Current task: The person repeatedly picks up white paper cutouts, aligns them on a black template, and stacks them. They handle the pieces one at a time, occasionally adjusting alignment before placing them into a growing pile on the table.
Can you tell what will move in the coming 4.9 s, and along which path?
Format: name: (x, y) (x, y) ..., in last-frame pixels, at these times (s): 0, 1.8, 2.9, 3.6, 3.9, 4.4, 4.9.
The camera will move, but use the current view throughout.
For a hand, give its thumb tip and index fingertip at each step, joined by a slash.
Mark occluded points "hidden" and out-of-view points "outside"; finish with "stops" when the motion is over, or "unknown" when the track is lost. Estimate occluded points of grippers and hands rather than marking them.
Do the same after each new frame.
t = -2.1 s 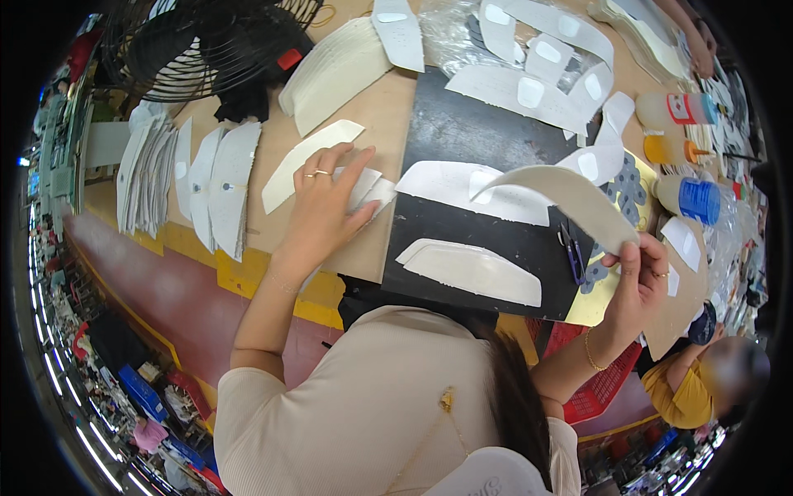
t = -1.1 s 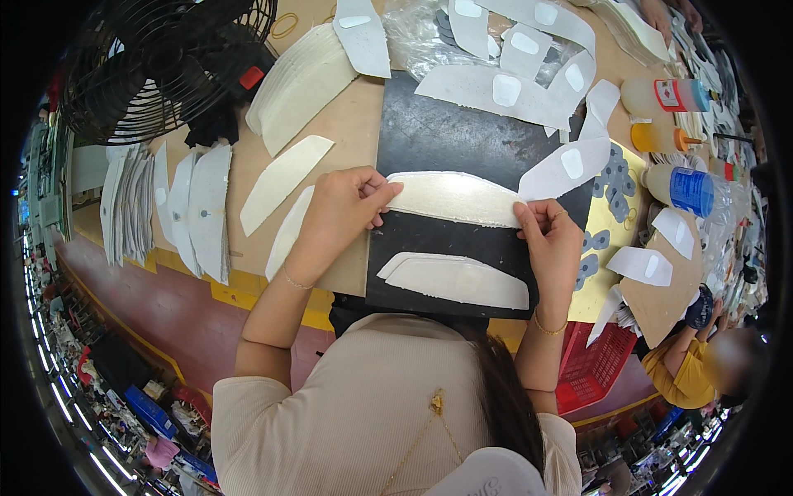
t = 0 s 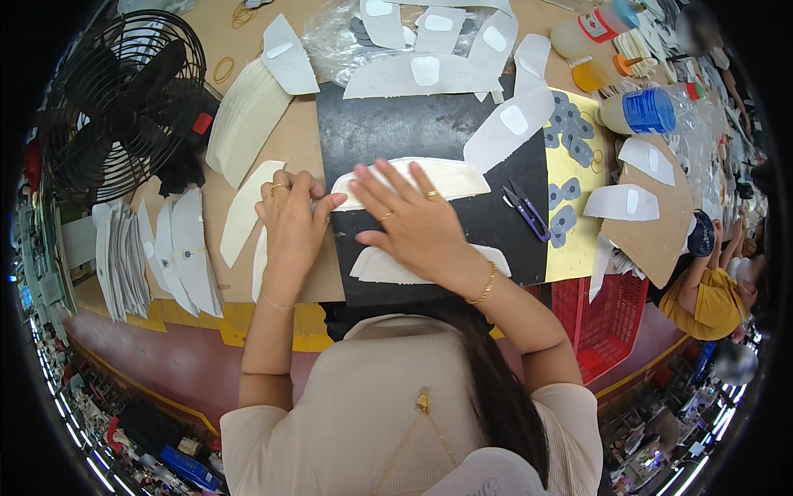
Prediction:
cream curved cutout: (419, 184) (270, 282) hidden hidden hidden hidden hidden
cream curved cutout: hidden (414, 214) (582, 243) (657, 330) (654, 345) (646, 268) (622, 250)
white cutout with square patch: (622, 202) (622, 202) (622, 202) (622, 202) (622, 202) (631, 211) (405, 179)
left hand: (338, 196)/(314, 195) (370, 229)/(382, 232) (337, 124)/(342, 105) (525, 192)/(515, 171) (580, 201)/(568, 180) (657, 223)/(652, 210) (365, 190)/(359, 175)
right hand: (365, 241)/(357, 181) (380, 261)/(414, 234) (618, 271)/(633, 204) (685, 337)/(683, 329) (679, 348)/(678, 343) (672, 306)/(671, 262) (651, 265)/(661, 224)

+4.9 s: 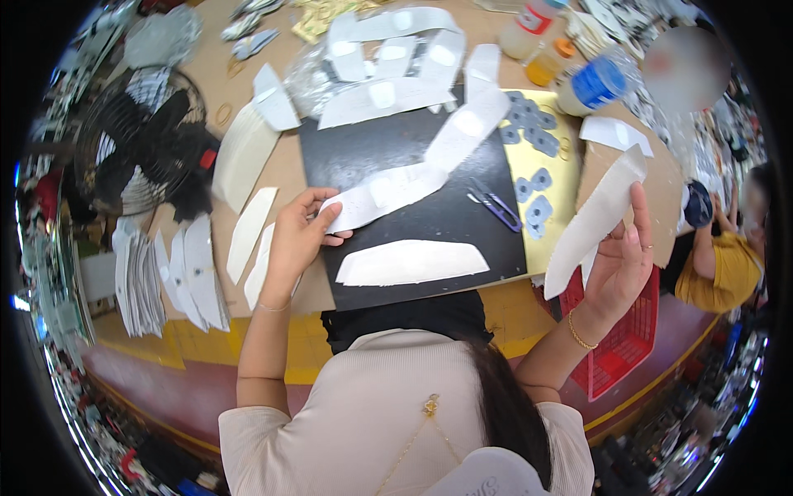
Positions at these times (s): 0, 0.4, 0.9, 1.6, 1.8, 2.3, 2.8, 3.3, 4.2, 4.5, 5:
cream curved cutout: (595, 221) (408, 271) (387, 203) (387, 202) (387, 203) (389, 202) (380, 200) (323, 232) (268, 265) stops
white cutout with square patch: (384, 193) (390, 189) (390, 189) (390, 189) (390, 189) (393, 193) (386, 192) (332, 218) hidden hidden hidden
white cutout with square patch: (164, 270) (164, 270) (164, 270) (164, 270) (164, 270) (164, 270) (164, 270) (164, 270) (170, 271) (130, 307) (381, 186)
cream curved cutout: (249, 231) (249, 231) (249, 231) (249, 231) (249, 231) (249, 231) (249, 231) (249, 231) (249, 231) (242, 234) (319, 218)
left hand: (342, 200)/(339, 190) (355, 250)/(358, 236) (332, 225)/(332, 238) (340, 219)/(334, 236) (340, 222)/(328, 239) (330, 230)/(312, 243) (345, 219)/(323, 211) (298, 259)/(285, 249) (173, 295)/(165, 299) (110, 301)/(98, 292) (290, 250)/(292, 208)
right hand: (627, 227)/(631, 185) (420, 264)/(385, 234) (434, 178)/(441, 171) (436, 175)/(443, 168) (436, 179)/(439, 163) (355, 261)/(334, 211) (435, 216)/(439, 159) (434, 195)/(438, 152) (274, 198)/(266, 173) (276, 209)/(267, 177) (392, 144)/(385, 120)

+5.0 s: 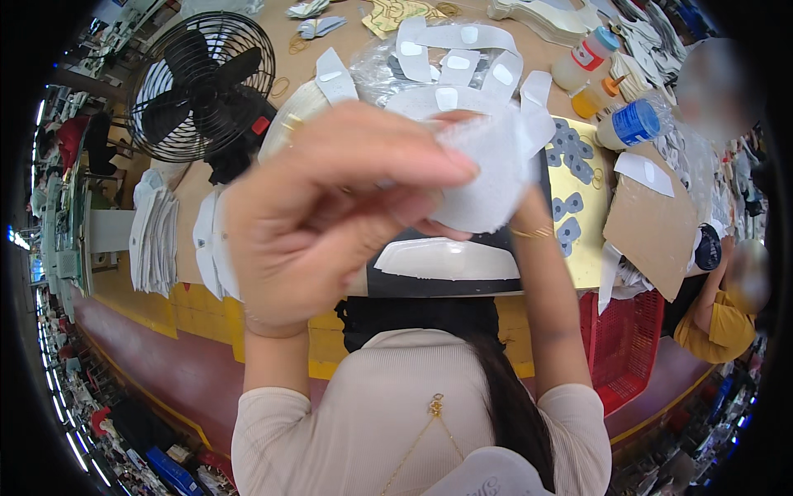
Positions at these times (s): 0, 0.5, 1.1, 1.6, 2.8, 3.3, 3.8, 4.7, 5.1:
white cutout with square patch: (483, 167) (447, 202) stops
cream curved cutout: (366, 205) (512, 202) (452, 225) (476, 239) (456, 224) (450, 217) stops
cream curved cutout: hidden hidden hidden hidden (351, 168) (385, 163) (392, 164) (387, 162) (378, 165)
left hand: (388, 211)/(414, 167) (400, 229)/(383, 175) (403, 259)/(412, 197) (434, 236)/(459, 239) (395, 227)/(362, 176) (399, 210)/(382, 156) (400, 212)/(386, 158) (387, 213)/(376, 156) (391, 216)/(365, 160)
right hand: (442, 146)/(438, 123) (565, 224)/(567, 216) (532, 227)/(536, 203) (497, 254)/(502, 248) (517, 223)/(518, 212) (508, 221)/(516, 202) (505, 224)/(514, 202) (497, 224)/(504, 191) (419, 264)/(420, 208)

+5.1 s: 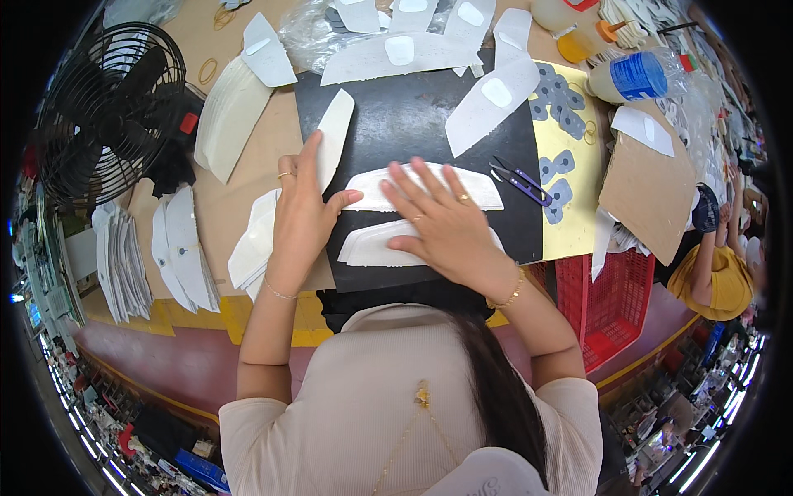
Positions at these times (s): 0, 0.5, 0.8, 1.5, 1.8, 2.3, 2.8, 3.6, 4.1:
cream curved cutout: (332, 136) (382, 146) (398, 238) (405, 219) (429, 242) (414, 258) (316, 172) (553, 205) (576, 186)
clear plastic backing film: hidden hidden hidden hidden hidden hidden (510, 225) (506, 280) (542, 277)
left hand: (355, 193)/(317, 134) (390, 220)/(355, 145) (384, 222)/(377, 162) (381, 246)/(427, 211) (405, 261)/(431, 225) (392, 228)/(398, 209) (174, 197)/(181, 176) (476, 242)/(472, 206) (463, 128)/(454, 103)
right hand: (391, 246)/(386, 183) (452, 239)/(454, 201) (409, 225)/(403, 197) (433, 236)/(445, 233) (442, 250)/(447, 244) (423, 242)/(442, 237) (591, 242)/(590, 261) (543, 195)/(557, 171) (614, 202)/(601, 178)

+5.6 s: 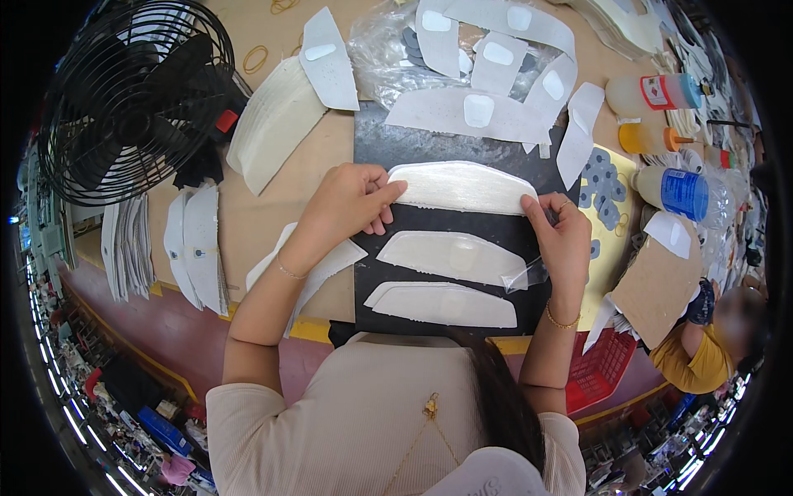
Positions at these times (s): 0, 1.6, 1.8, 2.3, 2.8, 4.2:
cream curved cutout: (461, 190) (476, 188) (478, 198) (473, 233) (485, 300) (483, 309)
white cutout with square patch: (461, 167) (479, 175) (486, 191) (474, 226) (493, 288) (486, 298)
clear plastic backing film: (523, 275) hidden hidden hidden (499, 381) (487, 384)
left hand: (405, 183)/(386, 206) (449, 190)/(437, 158) (459, 207)/(456, 176) (472, 258)/(465, 242) (480, 308)/(466, 307) (487, 315)/(476, 306)
right hand: (528, 199)/(537, 209) (544, 237)/(559, 221) (517, 243)/(521, 237) (462, 295)/(492, 259) (475, 327)/(492, 298) (488, 321)/(491, 302)

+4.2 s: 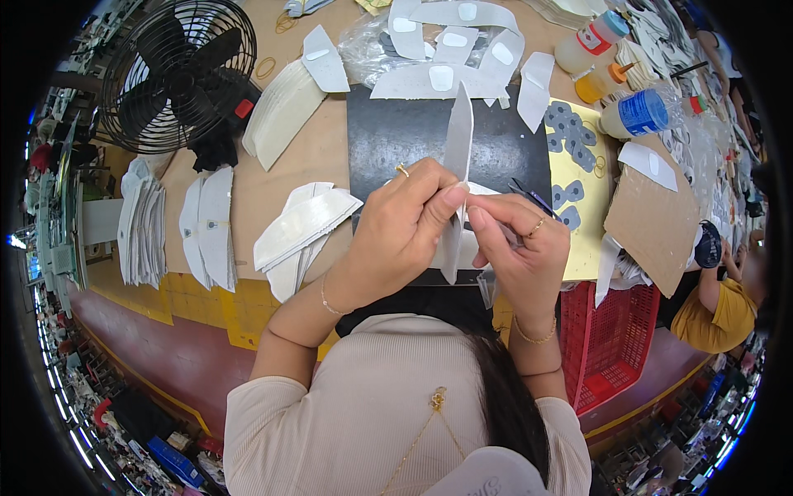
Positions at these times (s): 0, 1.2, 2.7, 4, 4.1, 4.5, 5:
cream curved cutout: (461, 198) (470, 209) (467, 215) (466, 224) (465, 232) (472, 208) (463, 234)
white cutout with square patch: (458, 180) (472, 190) (472, 198) (470, 198) (470, 201) (469, 179) (470, 191)
left hand: (461, 190)/(455, 200) (469, 195)/(456, 205) (458, 208)/(456, 205) (464, 228)/(455, 202) (459, 226)/(451, 202) (453, 198)/(454, 180) (436, 192)/(447, 173)
right hand: (470, 214)/(468, 194) (473, 219)/(479, 216) (459, 217)/(478, 209) (466, 222)/(481, 222) (470, 225)/(486, 222) (472, 217)/(495, 210) (488, 202)/(512, 208)

